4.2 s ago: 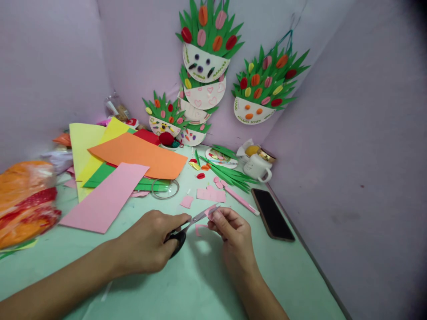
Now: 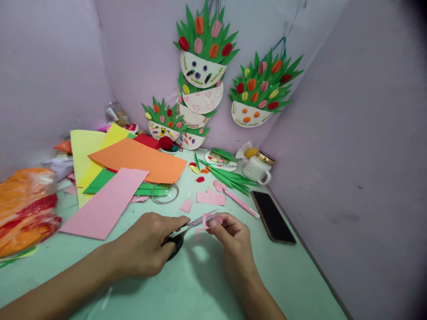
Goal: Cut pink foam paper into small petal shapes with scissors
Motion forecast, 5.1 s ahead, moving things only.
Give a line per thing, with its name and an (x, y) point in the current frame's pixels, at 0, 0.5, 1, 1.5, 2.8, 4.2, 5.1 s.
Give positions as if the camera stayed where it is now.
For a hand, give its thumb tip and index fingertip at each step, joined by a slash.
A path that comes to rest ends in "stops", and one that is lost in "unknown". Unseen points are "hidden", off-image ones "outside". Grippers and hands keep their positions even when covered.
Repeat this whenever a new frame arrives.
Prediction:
left hand: (169, 242)/(188, 236) (170, 241)/(187, 240) (171, 241)/(179, 246) (170, 242)/(178, 244) (171, 241)/(179, 246) stops

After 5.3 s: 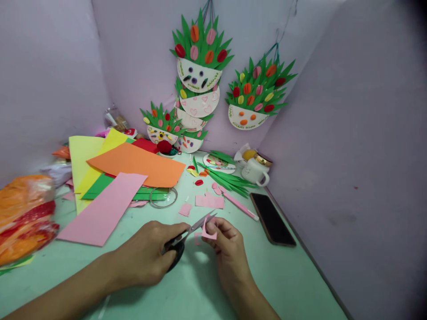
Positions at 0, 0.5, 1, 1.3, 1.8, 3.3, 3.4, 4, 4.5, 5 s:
pink foam petal piece: (209, 225) (206, 226) (206, 225) (207, 225) (208, 224) (218, 223) (220, 223) (215, 228) stops
left hand: (173, 248)/(181, 249) (173, 250)/(181, 249) (172, 247)/(181, 248) (169, 248)/(181, 248) (169, 247)/(177, 252) (180, 244)/(188, 237) (179, 247)/(188, 241) (182, 257)/(193, 247) (179, 258)/(191, 252) (179, 259)/(191, 255)
right hand: (208, 222)/(206, 227) (205, 224)/(204, 229) (205, 224)/(205, 227) (205, 224)/(206, 230) (206, 225)/(207, 231) (212, 222)/(214, 224) (214, 222)/(215, 224) (207, 229)/(210, 232) stops

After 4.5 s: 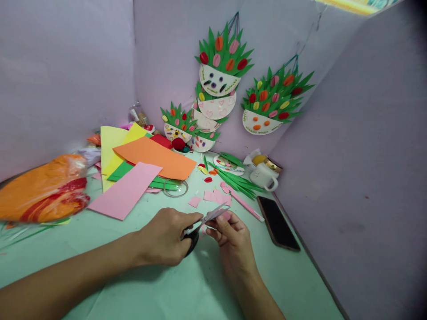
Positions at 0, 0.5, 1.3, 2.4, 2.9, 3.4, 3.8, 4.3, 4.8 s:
black-handled scissors: (200, 224) (200, 223) (193, 209) (191, 205) (188, 199) (189, 199) (183, 189) (182, 191) (180, 187)
pink foam petal piece: (225, 216) (225, 216) (205, 225) (202, 221) (231, 207) (238, 207) (240, 216) (195, 201) (214, 199)
small pink foam square: (195, 202) (195, 202) (195, 202) (195, 202) (195, 202) (195, 202) (195, 202) (194, 202) (214, 197)
left hand: (190, 237)/(200, 235) (190, 238)/(200, 237) (199, 227)/(201, 207) (197, 221)/(199, 202) (198, 208)/(194, 199) (197, 207)/(194, 200) (189, 195)/(187, 191) (190, 195)/(190, 190) (193, 193)/(191, 186)
right hand: (218, 215)/(219, 221) (218, 215)/(218, 219) (197, 227)/(199, 232) (204, 218)/(203, 222) (235, 204)/(236, 205) (243, 206)/(243, 203) (242, 213)/(240, 212) (195, 201)/(197, 196) (208, 197)/(211, 203)

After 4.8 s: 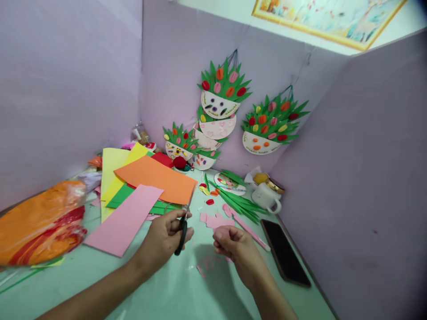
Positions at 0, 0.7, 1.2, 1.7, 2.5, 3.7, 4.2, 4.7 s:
black-handled scissors: (184, 222) (194, 235) (196, 237) (206, 262) (206, 259) (202, 255) stops
pink foam petal piece: (219, 233) (207, 256) (216, 250) (232, 243) stops
small pink foam square: (219, 230) (206, 253) (218, 246) (233, 241) (230, 242) (229, 239) stops
left hand: (199, 232)/(195, 219) (203, 253)/(199, 234) (204, 258)/(203, 236) (207, 273)/(210, 274) (203, 272)/(208, 274) (193, 268)/(207, 260) (189, 266)/(204, 263) (190, 269)/(206, 269)
right hand: (213, 232)/(216, 237) (204, 256)/(204, 255) (215, 248)/(214, 254) (229, 239)/(228, 242) (231, 242)/(225, 243) (227, 242)/(224, 245) (227, 242)/(225, 246) (230, 240)/(228, 244)

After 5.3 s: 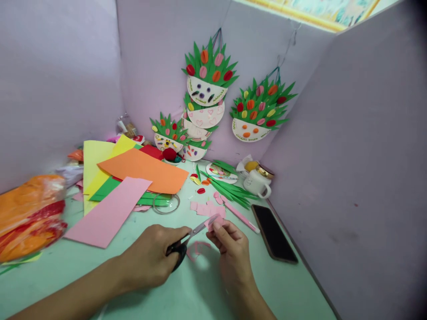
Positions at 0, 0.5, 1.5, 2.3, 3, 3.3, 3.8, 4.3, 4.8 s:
black-handled scissors: (188, 236) (188, 236) (187, 237) (187, 236) (187, 236) (187, 236) (187, 237) (179, 219) (182, 224)
pink foam petal piece: (216, 222) (212, 224) (212, 225) (217, 223) (217, 222) (217, 222) (217, 220) (207, 229) (189, 243)
small pink foam square: (215, 221) (210, 224) (210, 225) (214, 224) (213, 226) (214, 225) (215, 223) (206, 231) (189, 245)
left hand: (175, 251)/(189, 252) (176, 252)/(192, 248) (174, 251)/(186, 253) (173, 253)/(190, 252) (175, 250)/(189, 253) (174, 252)/(188, 255) (175, 255)/(185, 260) (186, 233)/(185, 220) (190, 243)/(188, 223)
right hand: (215, 221)/(214, 227) (211, 226)/(210, 230) (211, 225)/(211, 228) (216, 222)/(216, 225) (215, 223)/(215, 226) (215, 221)/(215, 226) (217, 221)/(218, 223) (205, 228)/(206, 230) (190, 238)/(191, 241)

